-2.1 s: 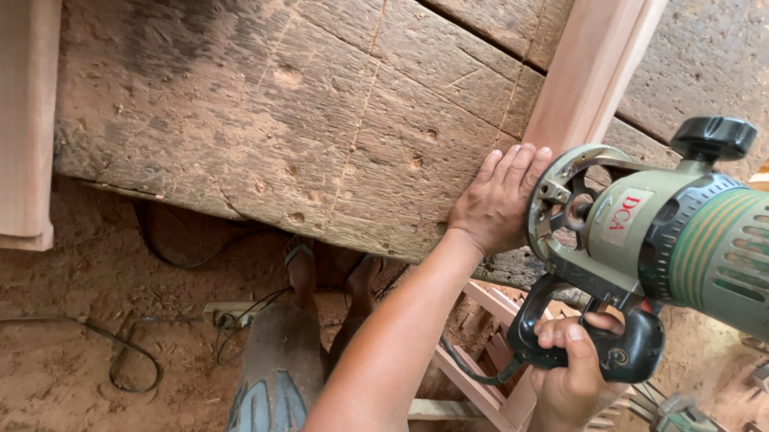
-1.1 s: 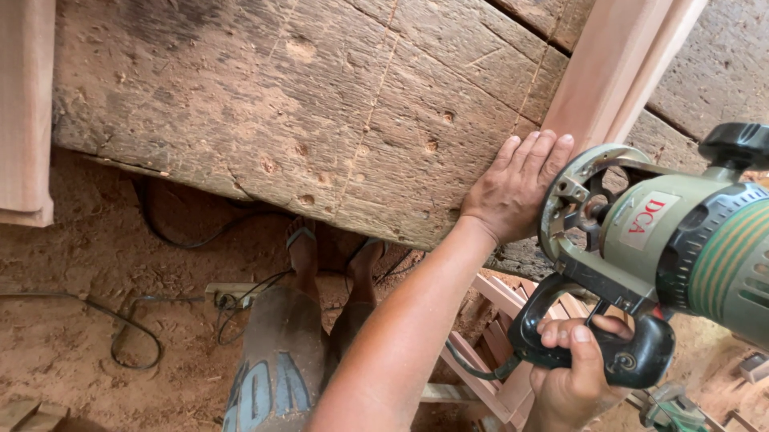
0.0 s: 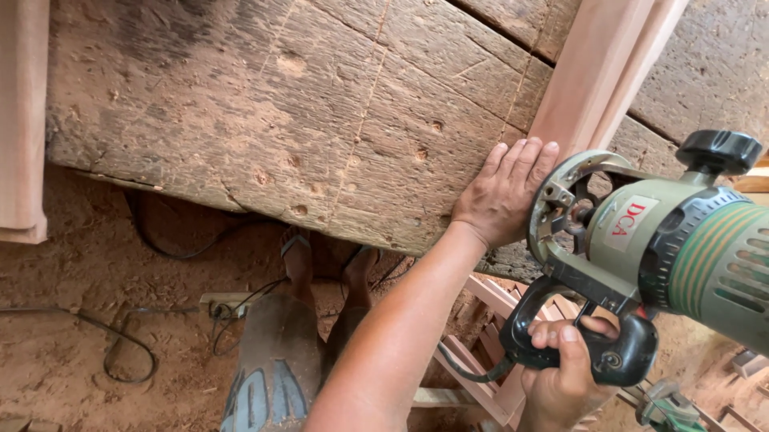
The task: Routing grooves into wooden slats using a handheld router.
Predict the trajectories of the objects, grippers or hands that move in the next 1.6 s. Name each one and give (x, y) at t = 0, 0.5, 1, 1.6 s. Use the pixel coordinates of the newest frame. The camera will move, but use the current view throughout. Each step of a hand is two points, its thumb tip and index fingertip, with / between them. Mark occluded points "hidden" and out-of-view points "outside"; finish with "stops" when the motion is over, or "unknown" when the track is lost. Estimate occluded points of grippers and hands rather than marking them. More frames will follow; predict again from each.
green handheld router: (664, 246) (666, 241) (698, 171) outside
right hand: (571, 334)/(592, 320) (573, 329)/(592, 316) (605, 272)/(624, 260) (672, 173)/(694, 162)

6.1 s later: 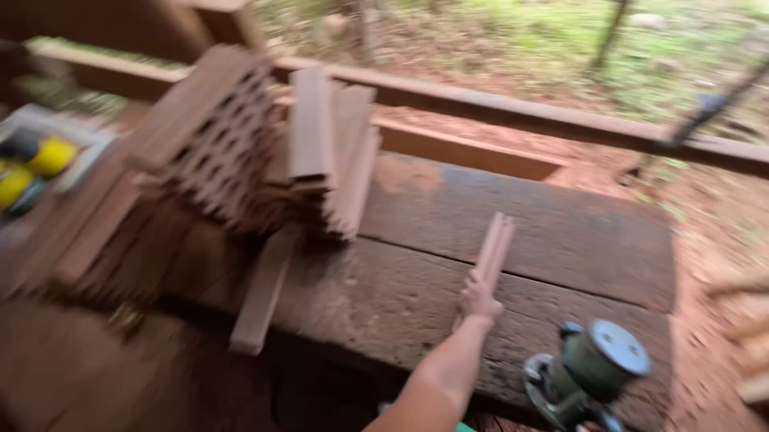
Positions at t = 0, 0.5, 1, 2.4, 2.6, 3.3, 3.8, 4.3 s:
green handheld router: hidden hidden (562, 378) (474, 253) (474, 264) (453, 306) (457, 326) (456, 336)
grooved wooden slat: (490, 264) (462, 278) (457, 284) (439, 280) (437, 282) (433, 273) (436, 279) (436, 281)
left hand: (488, 307)/(473, 278) (476, 357)/(438, 306) (456, 341)/(440, 312) (446, 345)/(432, 310) (446, 347)/(431, 310) (443, 340)/(426, 310) stops

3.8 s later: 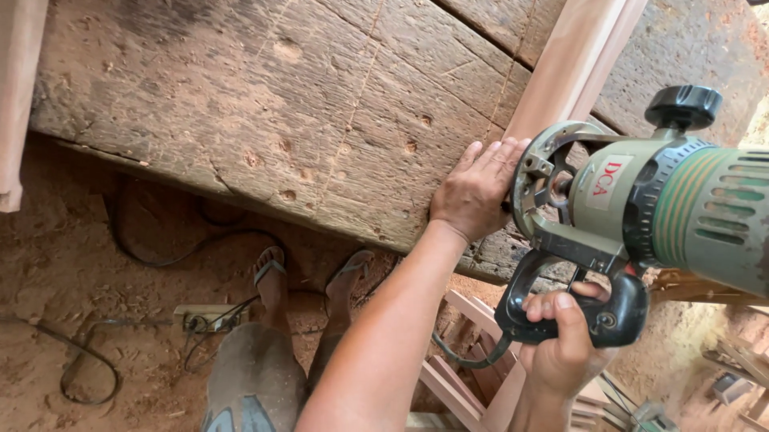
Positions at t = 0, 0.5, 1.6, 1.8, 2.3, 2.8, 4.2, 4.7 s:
green handheld router: (649, 204) (629, 216) (630, 184) (621, 202) (610, 201) (650, 135) outside outside
grooved wooden slat: (571, 78) (563, 82) (569, 81) (569, 78) (567, 80) (574, 65) (573, 68) (567, 93)
right hand: (565, 302)/(583, 287) (554, 315)/(570, 301) (563, 289)/(582, 274) (552, 301)/(571, 287) (549, 309)/(567, 293) (582, 251)/(601, 237) (684, 67)/(703, 54) (681, 73)/(693, 63)

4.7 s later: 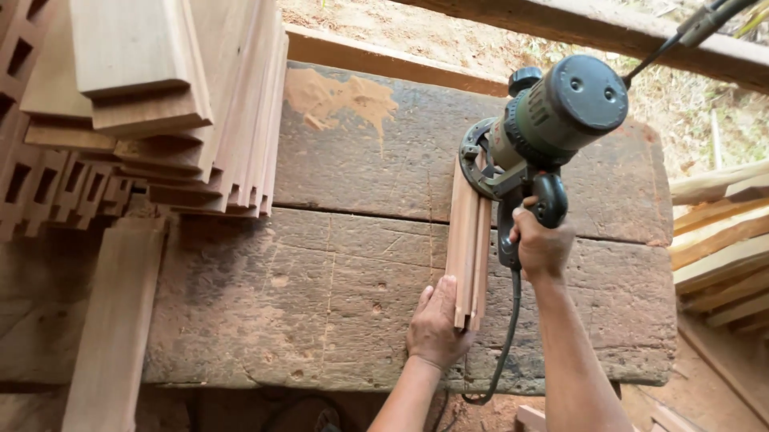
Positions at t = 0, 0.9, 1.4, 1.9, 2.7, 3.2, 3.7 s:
green handheld router: (547, 130) (550, 308) (627, 308) (691, 307) (664, 221) (564, 232) (564, 232)
grooved wooden slat: (469, 240) (480, 228) (497, 221) (503, 227) (504, 223) (489, 220) (448, 293)
left hand: (470, 317)/(450, 277) (489, 313)/(476, 273) (483, 303)/(475, 272) (505, 308)/(487, 266) (507, 306)/(491, 264) (486, 304)/(466, 275) (419, 382)/(403, 337)
right hand: (522, 213)/(526, 205) (507, 406)/(518, 386) unknown

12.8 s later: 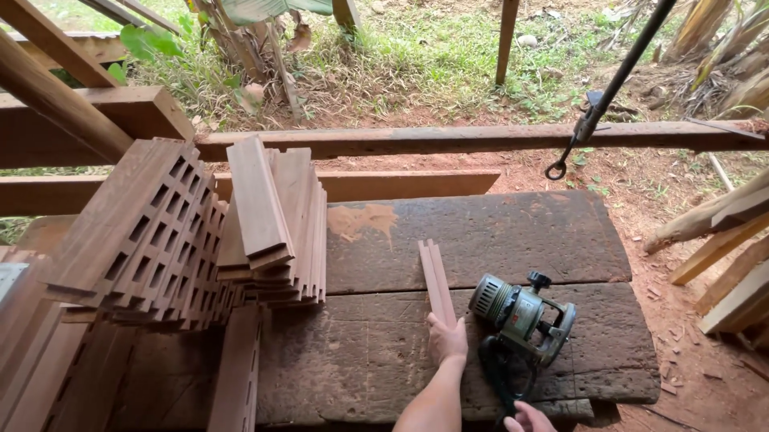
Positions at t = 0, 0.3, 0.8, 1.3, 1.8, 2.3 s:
grooved wooden slat: (437, 292) (441, 293) (449, 303) (443, 313) (432, 315) (416, 306)
left hand: (462, 317)/(435, 318) (463, 327)/(434, 314) (477, 333)/(434, 315) (475, 383)/(435, 340) (454, 383)/(426, 345) (434, 372)/(407, 334)
right hand: (507, 419)/(518, 404) (494, 388)/(507, 360) (490, 390)/(514, 358) (492, 376)/(511, 356) (513, 371)/(520, 351) (546, 382)/(558, 377)

